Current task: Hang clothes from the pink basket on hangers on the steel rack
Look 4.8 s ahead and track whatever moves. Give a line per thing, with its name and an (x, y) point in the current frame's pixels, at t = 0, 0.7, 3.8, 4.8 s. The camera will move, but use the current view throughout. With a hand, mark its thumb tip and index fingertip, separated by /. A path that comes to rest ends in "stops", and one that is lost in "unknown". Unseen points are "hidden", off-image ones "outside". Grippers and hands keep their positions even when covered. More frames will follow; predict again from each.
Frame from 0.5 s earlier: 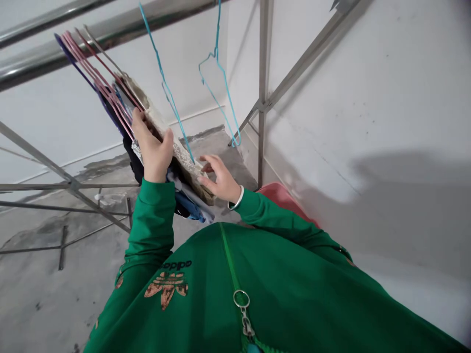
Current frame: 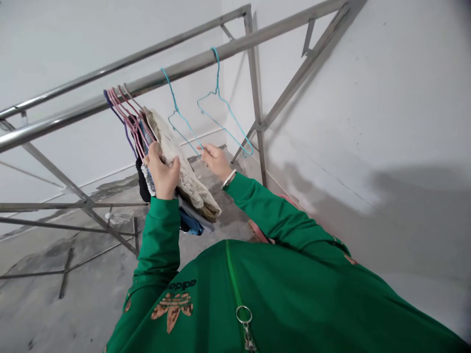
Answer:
light blue hanger: (183, 124) (238, 105) (226, 113) (226, 113)
pale grey hanger: (144, 116) (148, 134) (167, 129) (198, 109)
left hand: (175, 158)/(159, 141) (171, 182)/(168, 172) (207, 195)/(214, 192) (171, 161)/(159, 140)
right hand: (199, 150)/(194, 147) (246, 124)/(240, 126) unknown

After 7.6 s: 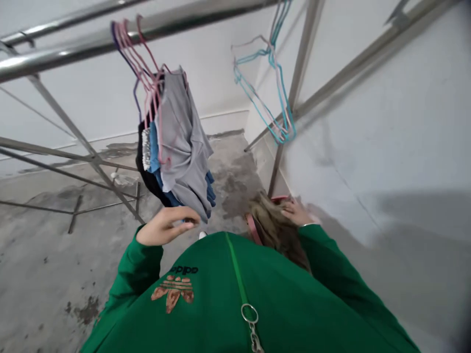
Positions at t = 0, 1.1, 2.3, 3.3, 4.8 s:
dark pink hanger: (160, 88) (199, 94) (288, 73) (278, 82) (278, 82)
pink hanger: (158, 113) (158, 113) (152, 115) (172, 102) (172, 102)
khaki garment: (276, 227) hidden (256, 226) hidden hidden
light grey garment: (184, 147) (183, 152) (176, 162) (240, 207) (268, 214)
left hand: (193, 221)/(200, 219) (178, 141)/(175, 144) (170, 172)/(160, 185) (238, 226)/(234, 204) (206, 204)/(210, 204)
right hand: (282, 208)/(280, 205) (213, 133)/(207, 139) (283, 120)/(278, 119) (246, 185)/(232, 193) (253, 201)/(254, 195)

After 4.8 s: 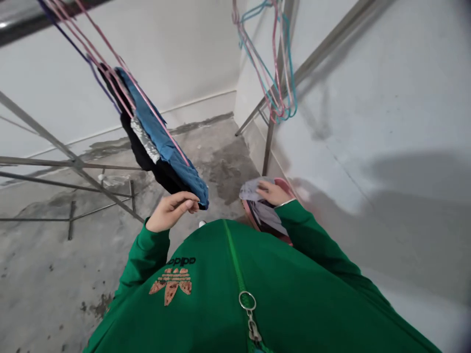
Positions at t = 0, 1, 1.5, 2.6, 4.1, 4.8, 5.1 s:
pink hanger: (140, 93) (188, 74) (243, 63) (254, 62) stops
pink hanger: (118, 83) (118, 83) (120, 102) (150, 83) (150, 83) (139, 103) (144, 102)
pink hanger: hidden (112, 89) (112, 89) (112, 89) (112, 89) (112, 89) (118, 103)
light grey garment: (261, 201) (260, 187) stops
blue garment: (163, 142) (167, 157) (168, 158) hidden (271, 202) stops
black and white patterned garment: (146, 140) (146, 140) (146, 140) (146, 140) (146, 140) (153, 133) (156, 133)
left hand: (194, 201)/(200, 200) (155, 137)/(149, 134) (154, 159)/(148, 175) (214, 199)/(213, 191) (164, 171)/(156, 149) (152, 156)/(142, 157) (147, 163)/(142, 169)
right hand: (245, 189)/(246, 183) (221, 125)/(216, 125) (262, 115)/(258, 110) unknown

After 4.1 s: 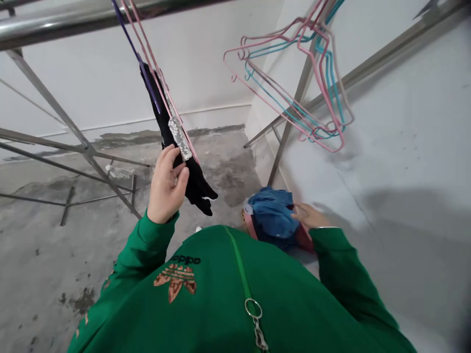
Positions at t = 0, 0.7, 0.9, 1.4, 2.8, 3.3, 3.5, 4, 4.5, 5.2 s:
pink hanger: (169, 103) (165, 101) (168, 99) (231, 83) hidden hidden hidden hidden hidden hidden
pink hanger: (157, 88) (157, 88) (153, 99) (145, 109) (178, 128) (178, 128) (178, 128) (178, 128) (181, 115) (166, 110)
purple hanger: (144, 71) (144, 71) (144, 71) (144, 71) (144, 71) (144, 71) (144, 71) (144, 71) (153, 86) (151, 105)
black and white patterned garment: (180, 142) (164, 131) (164, 133) (155, 143) (255, 202) (262, 201) (264, 201) stops
black shorts with flowers and buttons: (188, 172) (188, 172) (188, 172) (188, 172) (188, 172) (188, 172) (188, 172) (188, 172) (182, 162) (160, 140)
left hand: (188, 170)/(183, 148) (174, 153)/(163, 153) (167, 160)/(161, 165) (155, 183)/(157, 173) (229, 188)/(226, 180) (234, 215)/(229, 214) (230, 211)/(226, 210) (151, 181)/(151, 187) (184, 139)/(176, 132) (161, 164)/(161, 167)
right hand: (288, 202)/(294, 204) (178, 178)/(178, 145) (179, 162)/(176, 151) (257, 134)/(247, 134) unknown

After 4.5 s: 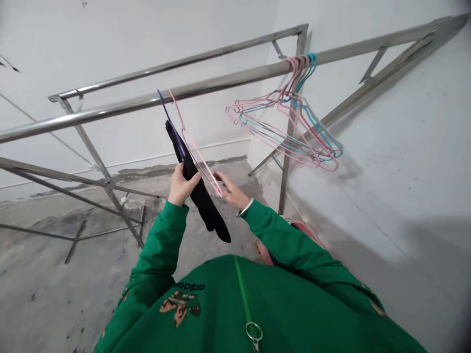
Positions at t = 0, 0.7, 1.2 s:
pink hanger: (197, 155) (189, 153) (189, 146)
purple hanger: (175, 135) (174, 148) (174, 149)
black shorts with flowers and buttons: (200, 191) (181, 174) (193, 190)
left hand: (199, 173)/(192, 167) (178, 193)/(178, 197) (179, 196)/(179, 193)
right hand: (214, 189)/(212, 174) (176, 217)/(173, 198) (195, 190)/(186, 186)

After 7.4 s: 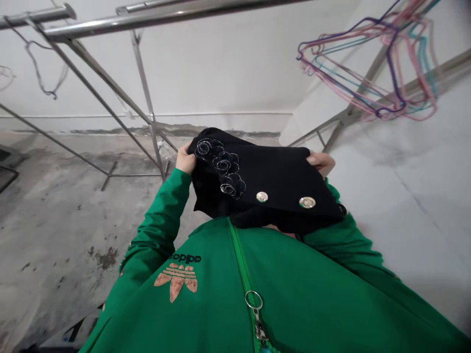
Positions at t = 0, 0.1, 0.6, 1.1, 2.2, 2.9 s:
purple hanger: (361, 67) (361, 67) (361, 67) (361, 67) (305, 119) (249, 168)
black shorts with flowers and buttons: (258, 184) (236, 177) (217, 181) (239, 189) (225, 180) (235, 172)
left hand: (204, 145)/(203, 142) (196, 143)/(197, 141) (200, 172)/(208, 164) (216, 178)/(217, 180) (222, 144)/(219, 150) (225, 144)/(226, 144)

